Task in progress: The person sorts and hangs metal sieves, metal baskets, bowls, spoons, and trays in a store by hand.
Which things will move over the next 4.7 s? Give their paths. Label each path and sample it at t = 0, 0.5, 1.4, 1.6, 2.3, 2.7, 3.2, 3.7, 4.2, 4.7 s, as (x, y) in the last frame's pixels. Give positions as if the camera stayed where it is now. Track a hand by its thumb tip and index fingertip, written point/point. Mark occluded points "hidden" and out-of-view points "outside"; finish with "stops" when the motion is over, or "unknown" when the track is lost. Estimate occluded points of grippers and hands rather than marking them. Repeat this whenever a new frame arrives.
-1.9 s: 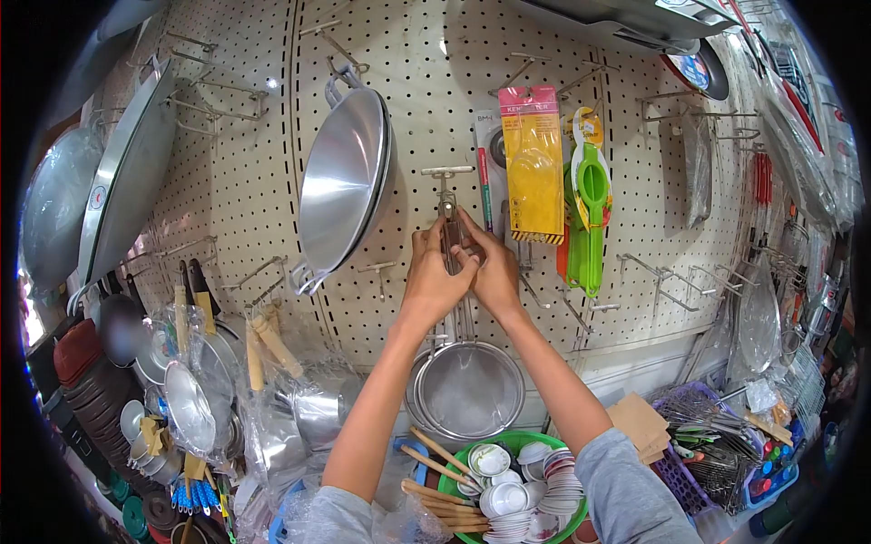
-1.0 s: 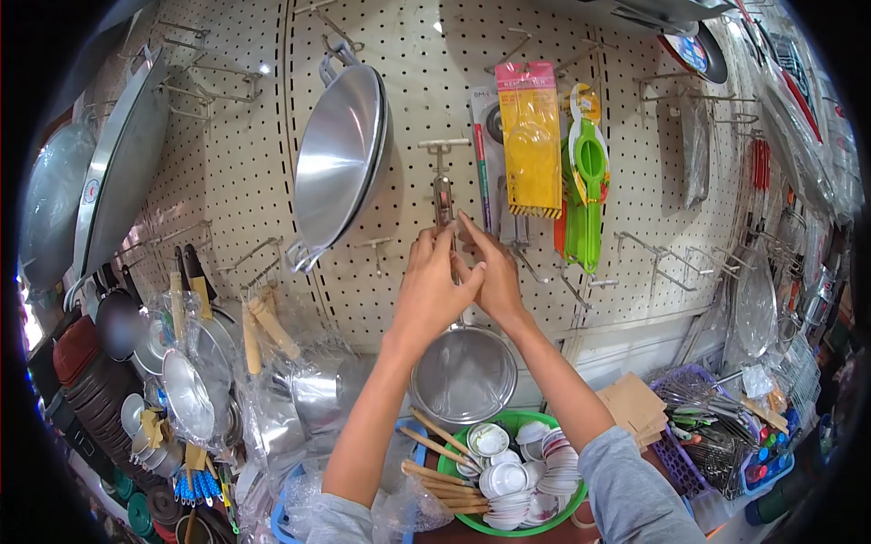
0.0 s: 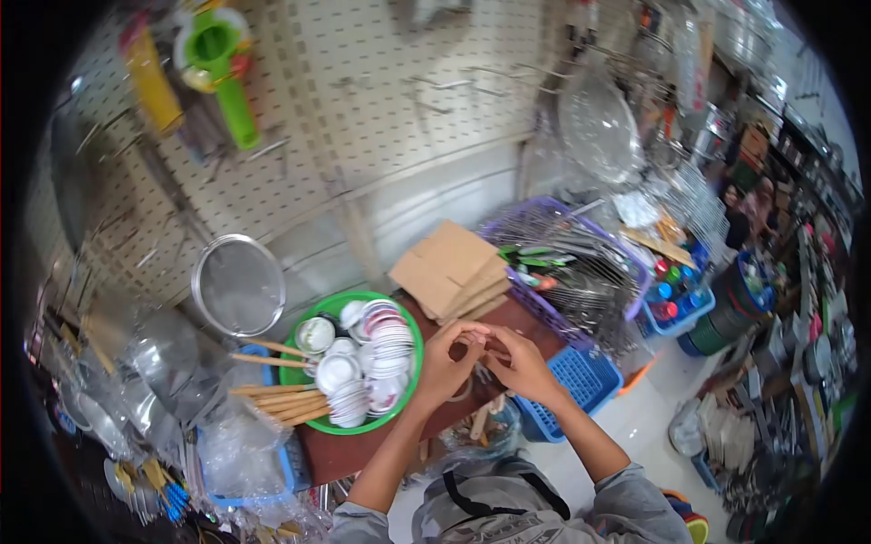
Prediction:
metal mesh sieve with long handle: hidden hidden (635, 263) (638, 262) (650, 251) (673, 255) (638, 254) (480, 380) (433, 456) (428, 475)
left hand: (482, 341)/(484, 331) (620, 316)/(620, 310) (626, 354)/(615, 335) (628, 351)/(616, 337) (644, 360)/(622, 362) (638, 370)/(621, 373) (484, 411)/(484, 436) (410, 461)/(393, 432) (394, 473)/(385, 463) (387, 476)/(383, 473)
right hand: (482, 357)/(479, 326) (649, 303)/(645, 292) (630, 316)/(625, 303) (633, 314)/(630, 303) (644, 285)/(648, 266) (671, 264)/(670, 251) (619, 236)/(605, 228) (435, 375)/(413, 373) (403, 432)/(381, 423) (409, 447)/(382, 438)

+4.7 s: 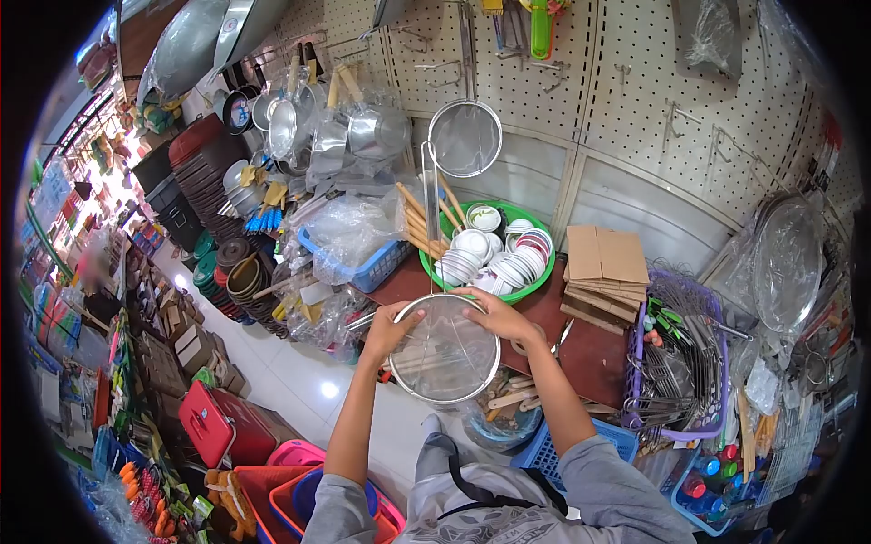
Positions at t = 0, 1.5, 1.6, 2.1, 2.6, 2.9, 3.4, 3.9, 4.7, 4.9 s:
metal mesh sieve with long handle: (444, 347) (445, 173) (447, 162) (456, 148) (475, 140) (475, 138) (472, 137) (467, 143) stops
left hand: (424, 314)/(424, 314) (430, 47)/(425, 19) (430, 37)/(424, 10) (440, 22)/outside (456, 26)/(450, 3) (458, 26)/(452, 6) (459, 29)/(453, 6) (461, 37)/(455, 14) (491, 169)/(496, 159) (525, 206)/(527, 198)
right hand: (459, 314)/(452, 295) (432, 51)/(445, 18) (433, 42)/(443, 9) (444, 27)/outside (463, 28)/(466, 3) (465, 26)/(465, 2) (467, 29)/(467, 4) (463, 36)/(468, 11) (481, 193)/(487, 172) (512, 231)/(527, 213)

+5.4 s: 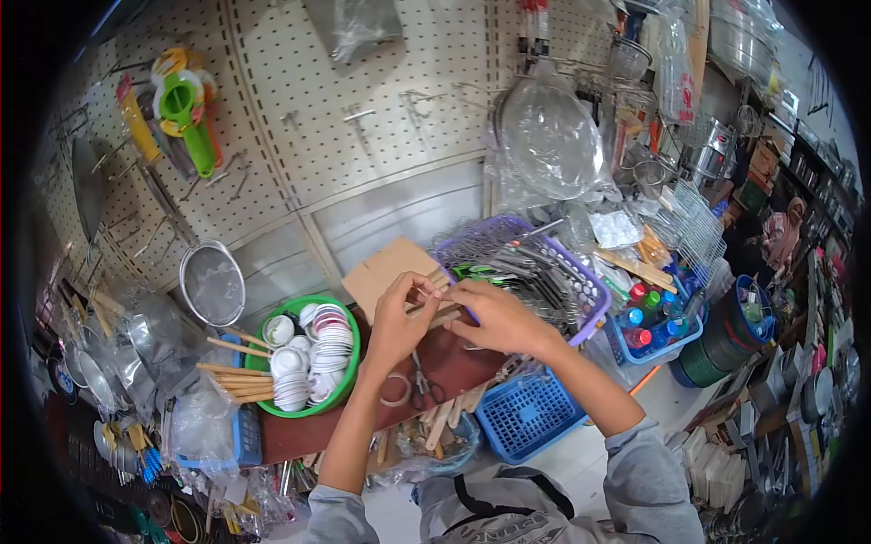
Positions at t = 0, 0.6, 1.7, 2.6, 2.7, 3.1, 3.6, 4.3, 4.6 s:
metal mesh sieve with long handle: hidden hidden (586, 281) (590, 279) (594, 277) (604, 279) (599, 285) (517, 343) (463, 372)
left hand: (438, 296)/(432, 291) (534, 331)/(522, 331) (543, 365)/(526, 347) (526, 375)/(506, 366) (521, 377)/(501, 364) (513, 379)/(496, 381) (453, 368)/(448, 386) (304, 413)/(328, 413) (308, 455)/(317, 418)
right hand: (450, 327)/(446, 297) (544, 321)/(537, 319) (556, 349)/(546, 334) (554, 349)/(539, 341) (554, 350)/(541, 342) (541, 361)/(534, 352) (559, 354)/(542, 336) (481, 383)/(469, 356) (409, 416)/(395, 389)

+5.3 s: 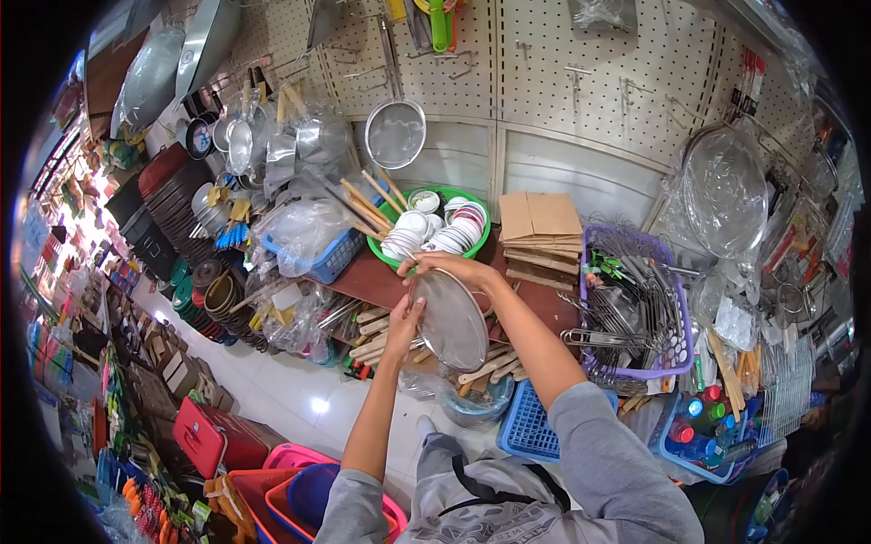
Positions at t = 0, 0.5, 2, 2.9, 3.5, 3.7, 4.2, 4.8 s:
metal mesh sieve with long handle: (449, 320) (430, 323) (405, 233) (392, 150) (397, 141) (401, 137) stops
left hand: (422, 297)/(427, 294) (391, 298)/(394, 304) (372, 167)/(366, 144) (355, 50)/(347, 26) (364, 43)/(355, 17) (370, 42)/(361, 17) (375, 41)/(369, 17) (377, 42)/(372, 19)
right hand: (417, 270)/(402, 274) (444, 296)/(441, 283) (377, 118)/(387, 95) (360, 49)/(362, 22) (370, 45)/(372, 18) (376, 42)/(377, 17) (382, 38)/(382, 18) (386, 40)/(383, 19)

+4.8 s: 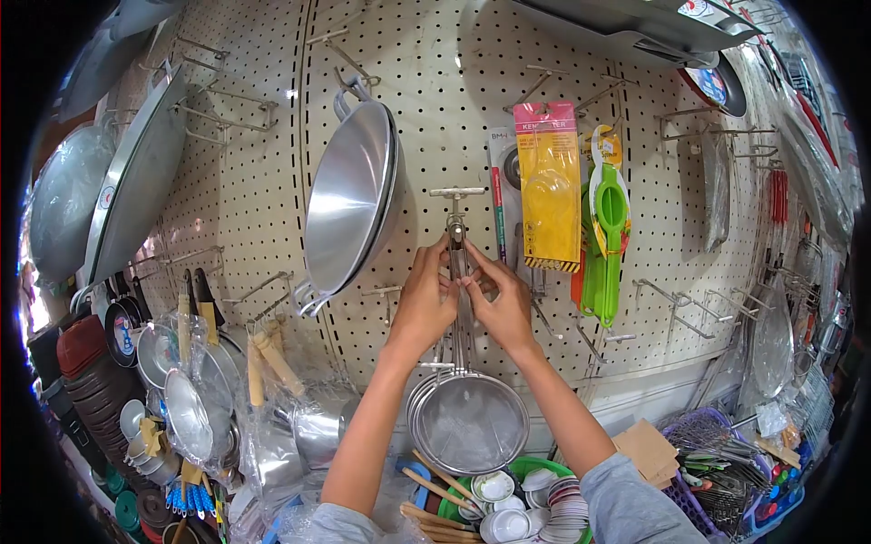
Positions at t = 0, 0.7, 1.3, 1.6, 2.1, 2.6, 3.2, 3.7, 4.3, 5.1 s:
left hand: (454, 285)/(445, 233) (471, 305)/(456, 260) (534, 433)/(537, 405) (573, 481)/(571, 467) (645, 517)/(637, 514) (707, 526)/(698, 533) (757, 518)/(756, 511) (745, 524)/(749, 508) (741, 525)/(743, 515) (740, 520)/(738, 512)
right hand: (468, 281)/(468, 239) (472, 306)/(473, 260) (510, 442)/(508, 409) (557, 494)/(556, 466) (638, 530)/(638, 508) (708, 543)/(705, 520) (748, 519)/(743, 512) (748, 518)/(740, 506) (744, 522)/(741, 509) (735, 521)/(729, 512)

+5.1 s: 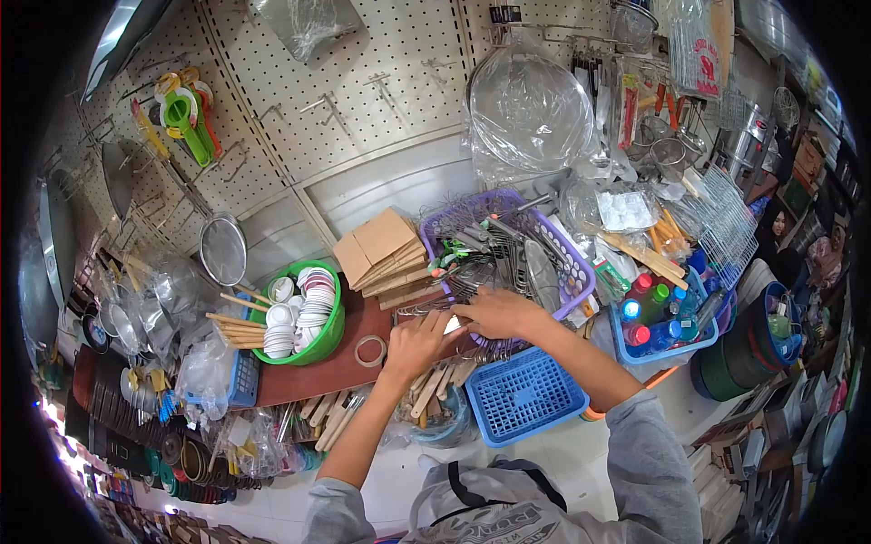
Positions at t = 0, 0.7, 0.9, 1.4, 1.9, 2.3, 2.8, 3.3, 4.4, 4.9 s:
metal mesh sieve with long handle: (540, 273) (537, 272) (535, 270) (536, 270) (533, 273) (536, 272) (533, 272) (534, 273) (479, 321) (364, 369)
left hand: (460, 329)/(444, 315) (452, 330)/(435, 317) (451, 331)/(433, 320) (447, 329)/(422, 323) (441, 328)/(419, 324) (440, 329)/(417, 330) (434, 337)/(407, 343) (424, 341)/(405, 340) (289, 299)/(273, 286) (304, 356)/(305, 342)
right hand: (468, 330)/(458, 314) (460, 327)/(448, 312) (476, 320)/(467, 305) (467, 325)/(465, 309) (469, 313)/(454, 304) (462, 310)/(453, 306) (475, 314)/(474, 304) (535, 298)/(531, 283) (432, 300)/(422, 295) (338, 333)/(328, 325)

